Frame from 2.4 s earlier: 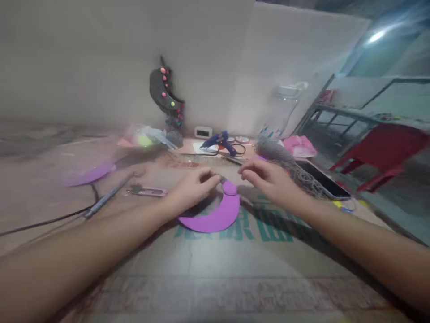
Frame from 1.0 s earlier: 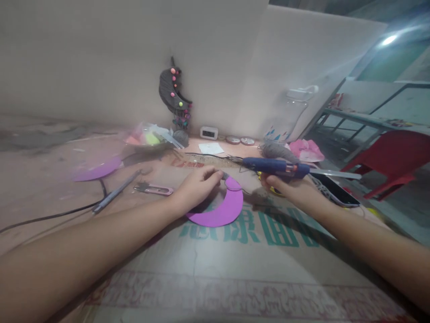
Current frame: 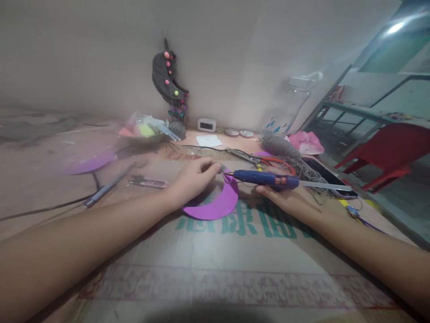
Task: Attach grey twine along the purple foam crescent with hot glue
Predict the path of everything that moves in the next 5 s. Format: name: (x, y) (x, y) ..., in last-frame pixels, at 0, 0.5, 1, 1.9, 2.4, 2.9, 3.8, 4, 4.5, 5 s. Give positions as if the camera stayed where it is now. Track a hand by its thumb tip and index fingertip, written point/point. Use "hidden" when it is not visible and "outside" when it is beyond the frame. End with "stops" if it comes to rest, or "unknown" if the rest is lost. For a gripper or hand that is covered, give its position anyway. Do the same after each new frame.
blue hot glue gun: (267, 180) (267, 181) (267, 180) (268, 178) (269, 176) (291, 145) (226, 131) stops
right hand: (255, 185)/(257, 182) (254, 185)/(260, 184) (254, 184)/(256, 183) (254, 183)/(261, 182) (254, 181)/(257, 179) (277, 151)/(266, 161) (226, 136)/(229, 139) (235, 136)/(237, 134) (243, 189)/(235, 172) (245, 174)/(239, 159)

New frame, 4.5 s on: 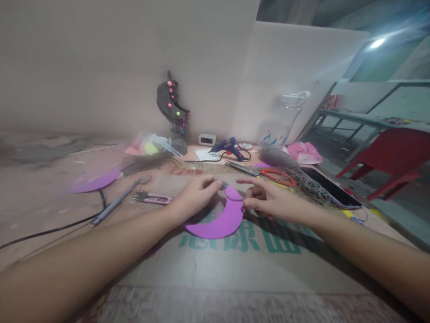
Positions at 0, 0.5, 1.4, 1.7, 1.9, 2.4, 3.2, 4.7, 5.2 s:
purple foam crescent: (230, 221) (232, 223) (232, 236) (233, 236) (236, 233) (242, 219) (249, 222) (253, 225) (247, 225)
pink thread snips: (153, 198) (153, 198) (153, 198) (153, 198) (153, 198) (153, 198) (153, 198) (184, 147) (248, 196)
grey twine strand: (241, 201) (241, 194) (235, 201) (236, 201) (239, 190) (241, 185) (236, 188) hidden hidden
left hand: (223, 182)/(219, 193) (226, 186)/(223, 198) (229, 196)/(225, 207) (229, 197)/(225, 208) (230, 193)/(225, 206) (228, 184)/(225, 195) (229, 190)/(228, 196) (228, 185)/(228, 188) (225, 185)/(218, 196)
right hand: (243, 203)/(235, 186) (244, 187)/(238, 172) (239, 196)/(240, 199) (238, 196)/(239, 198) (242, 190)/(238, 181) (241, 190)/(249, 202) (243, 187)/(252, 201) (195, 160)/(180, 150) (247, 203)/(239, 187)

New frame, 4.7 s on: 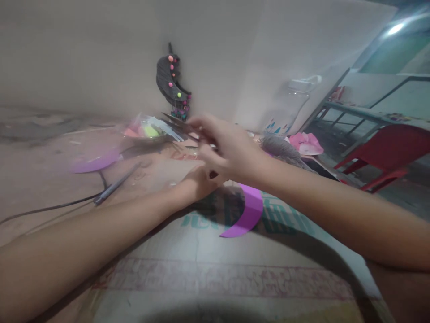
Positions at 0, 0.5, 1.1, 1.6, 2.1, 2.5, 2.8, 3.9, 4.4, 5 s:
pink thread snips: (188, 129) (249, 182) (238, 181) (236, 180) (236, 181) (240, 184) (237, 182) (240, 182) (240, 180) (244, 182)
left hand: (231, 171)/(230, 174) (227, 171)/(220, 181) (227, 174)/(221, 184) (227, 175)/(221, 185) (226, 177)/(222, 186) (227, 175)/(221, 185) (226, 176)/(220, 186) (228, 176)/(223, 186) stops
right hand: (200, 143)/(184, 132) (249, 188)/(241, 173) (250, 189)/(238, 175) (249, 191)/(238, 176) (248, 193)/(237, 179) (250, 192)/(240, 178) (253, 190)/(239, 178) (248, 192)/(241, 175) (251, 191)/(242, 177) (252, 190)/(244, 175)

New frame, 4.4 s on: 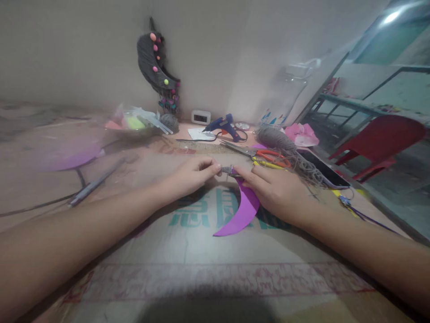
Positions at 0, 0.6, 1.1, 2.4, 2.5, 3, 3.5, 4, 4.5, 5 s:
purple foam crescent: (249, 205) (248, 206) (250, 207) (244, 206) (243, 211) (242, 218) (244, 219) (243, 195) (240, 161) (231, 124)
pink thread snips: (234, 174) (238, 176) hidden (120, 184) stops
grey twine strand: hidden hidden hidden (235, 169) (232, 173) (231, 181) (231, 181) (225, 161) (229, 169) (219, 165)
left hand: (223, 167)/(218, 179) (222, 167)/(218, 179) (218, 169)/(220, 168) (224, 165)/(217, 178) (226, 169)/(220, 181) (228, 175)/(222, 185) (229, 177)/(224, 186) (222, 159)/(217, 170) (225, 165)/(217, 180) (214, 151)/(211, 163)
right hand: (245, 185)/(236, 170) (246, 184)/(238, 169) (144, 145)/(126, 137) (246, 161)/(245, 175) (250, 158)/(244, 158) (234, 180)/(233, 182) (233, 178)/(231, 181) (239, 170)/(240, 174) (250, 170)/(244, 171) (236, 181)/(230, 183)

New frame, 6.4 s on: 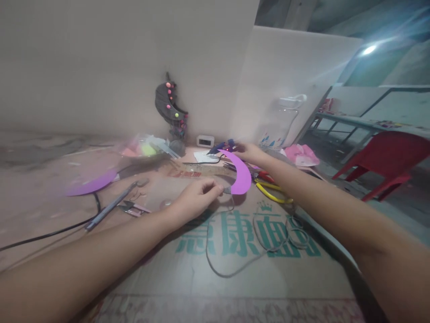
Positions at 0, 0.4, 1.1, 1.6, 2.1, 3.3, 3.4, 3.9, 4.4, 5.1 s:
blue hot glue gun: (224, 147) (229, 142) (270, 191) (270, 195) (269, 196) (269, 195) (269, 195) (269, 195) (270, 194) (287, 175)
right hand: (228, 156)/(230, 150) (228, 150)/(231, 147) (260, 194)/(261, 195) (259, 197)/(263, 197) (258, 197)/(257, 194) (258, 196)/(255, 190) (258, 196)/(255, 190) (258, 195)/(255, 188) (257, 196)/(256, 189) (292, 166)/(274, 177)

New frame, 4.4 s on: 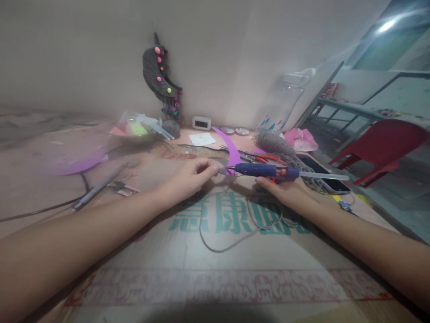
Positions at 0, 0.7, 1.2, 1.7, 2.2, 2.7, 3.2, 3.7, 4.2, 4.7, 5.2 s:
purple foam crescent: (233, 151) (237, 148) (249, 155) (245, 159) (246, 156) (244, 151) (240, 142) (235, 132) (248, 148) (250, 173) (258, 177)
blue hot glue gun: (268, 171) (295, 142) (256, 103) (217, 125) stops
grey twine strand: (219, 251) (219, 251) (220, 251) (219, 251) (219, 250) (219, 251) (220, 250) (218, 216) (231, 172) (239, 165) (240, 171)
left hand: (220, 168)/(213, 178) (219, 165)/(212, 177) (225, 172)/(217, 184) (225, 173)/(217, 184) (224, 169)/(217, 181) (221, 163)/(211, 178) (220, 164)/(216, 174) (218, 159)/(213, 170) (227, 176)/(224, 187) (229, 179)/(223, 191) (230, 186)/(225, 195)
right hand: (253, 178)/(253, 171) (293, 145)/(273, 158) (243, 122)/(246, 128) (218, 136)/(220, 135) (242, 119)/(238, 124) (243, 152)/(244, 158) (252, 146)/(242, 162) (216, 200)/(213, 206) (236, 173)/(236, 175) (244, 157)/(244, 158) (248, 153)/(246, 155)

